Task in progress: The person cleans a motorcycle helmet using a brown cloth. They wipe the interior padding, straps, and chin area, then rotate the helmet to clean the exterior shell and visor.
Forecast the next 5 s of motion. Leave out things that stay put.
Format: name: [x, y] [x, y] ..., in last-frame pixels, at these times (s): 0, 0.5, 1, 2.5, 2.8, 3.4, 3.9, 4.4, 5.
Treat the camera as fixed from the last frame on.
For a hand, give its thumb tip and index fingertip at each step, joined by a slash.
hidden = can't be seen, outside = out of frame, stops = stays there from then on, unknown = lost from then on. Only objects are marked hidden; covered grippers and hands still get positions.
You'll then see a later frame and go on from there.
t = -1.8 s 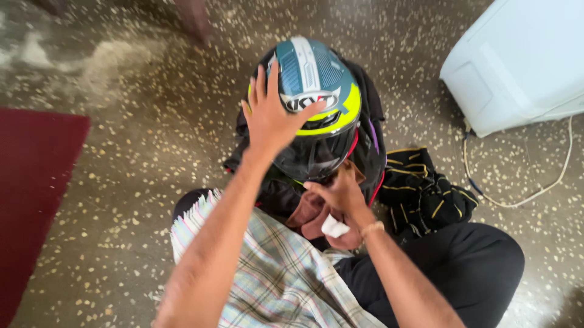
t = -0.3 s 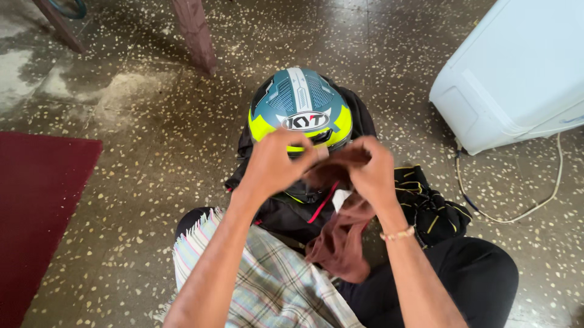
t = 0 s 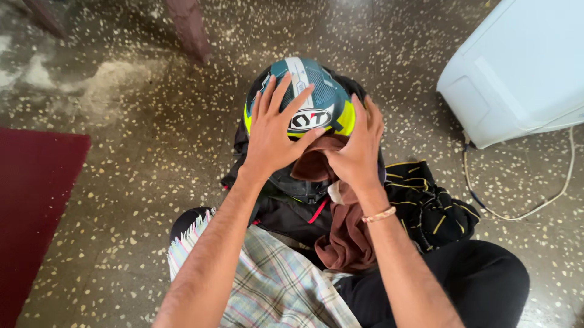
brown cloth: [345, 210] [345, 196] [341, 200] [344, 199] [327, 204] [328, 198] [342, 193] stops
left hand: [322, 129]/[313, 86] [317, 127]/[315, 94] [314, 126]/[314, 93] [302, 116]/[312, 93] [293, 112]/[310, 91] [291, 113]/[313, 101] [306, 123]/[303, 89] [309, 123]/[306, 90] [298, 114]/[307, 91]
right hand: [319, 141]/[357, 97] [351, 136]/[348, 107] [315, 146]/[345, 107] [331, 135]/[348, 99] [289, 141]/[338, 89] [298, 143]/[336, 90] [350, 131]/[342, 101] [323, 134]/[346, 93] [345, 133]/[343, 97]

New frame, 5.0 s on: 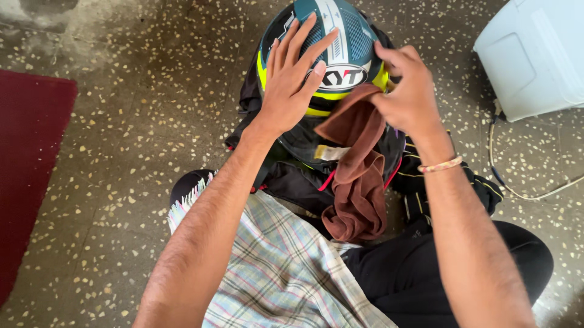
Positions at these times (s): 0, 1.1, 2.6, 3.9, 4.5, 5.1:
teal and neon yellow motorcycle helmet: [324, 77] [320, 79] [325, 77] [344, 81] [337, 81] [313, 76]
brown cloth: [358, 162] [349, 169] [367, 158] [394, 175] [390, 168] [366, 162]
left hand: [321, 67]/[335, 37] [329, 70]/[334, 38] [340, 80]/[335, 37] [367, 59]/[377, 28] [350, 47]/[362, 11] [303, 28]/[293, 6]
right hand: [373, 93]/[376, 47] [335, 108]/[378, 47] [381, 72]/[384, 58] [400, 81]/[399, 55] [391, 64]/[384, 32] [345, 60]/[328, 37]

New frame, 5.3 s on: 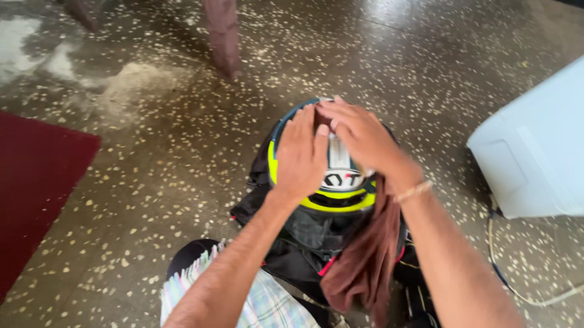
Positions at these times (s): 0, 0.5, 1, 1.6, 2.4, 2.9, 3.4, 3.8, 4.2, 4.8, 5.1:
teal and neon yellow motorcycle helmet: [327, 169] [329, 176] [334, 175] [349, 173] [347, 174] [337, 175] [301, 209] [320, 198] [320, 180] stops
brown cloth: [372, 241] [375, 238] [393, 224] [396, 238] [398, 243] [400, 229] [367, 296] [237, 260] [256, 252] [249, 256] [265, 258]
left hand: [322, 132]/[307, 107] [323, 135]/[308, 108] [351, 137]/[337, 112] [367, 141]/[364, 116] [355, 133]/[354, 113] [329, 129]/[336, 118] [386, 255]/[387, 215] [258, 123]/[244, 136] [314, 131]/[308, 112] [295, 150]/[297, 129] [318, 110]/[314, 116]
right hand: [337, 125]/[323, 110] [340, 105]/[327, 99] [368, 199]/[371, 162] [399, 143]/[384, 125] [404, 169]/[401, 148] [360, 191]/[353, 169] [426, 182]/[425, 165] [332, 143]/[333, 128] [348, 138]/[342, 121] stops

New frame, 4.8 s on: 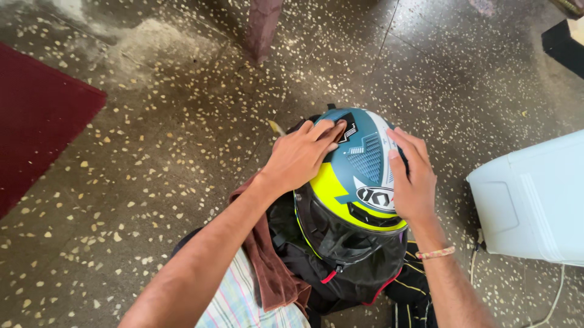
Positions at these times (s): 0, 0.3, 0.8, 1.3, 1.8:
brown cloth: [265, 246] [272, 250] [265, 248] [273, 237] [260, 220]
left hand: [335, 150]/[340, 129] [362, 115]/[353, 119] [354, 145]/[364, 133] [332, 114]/[337, 115] [330, 150]/[336, 138]

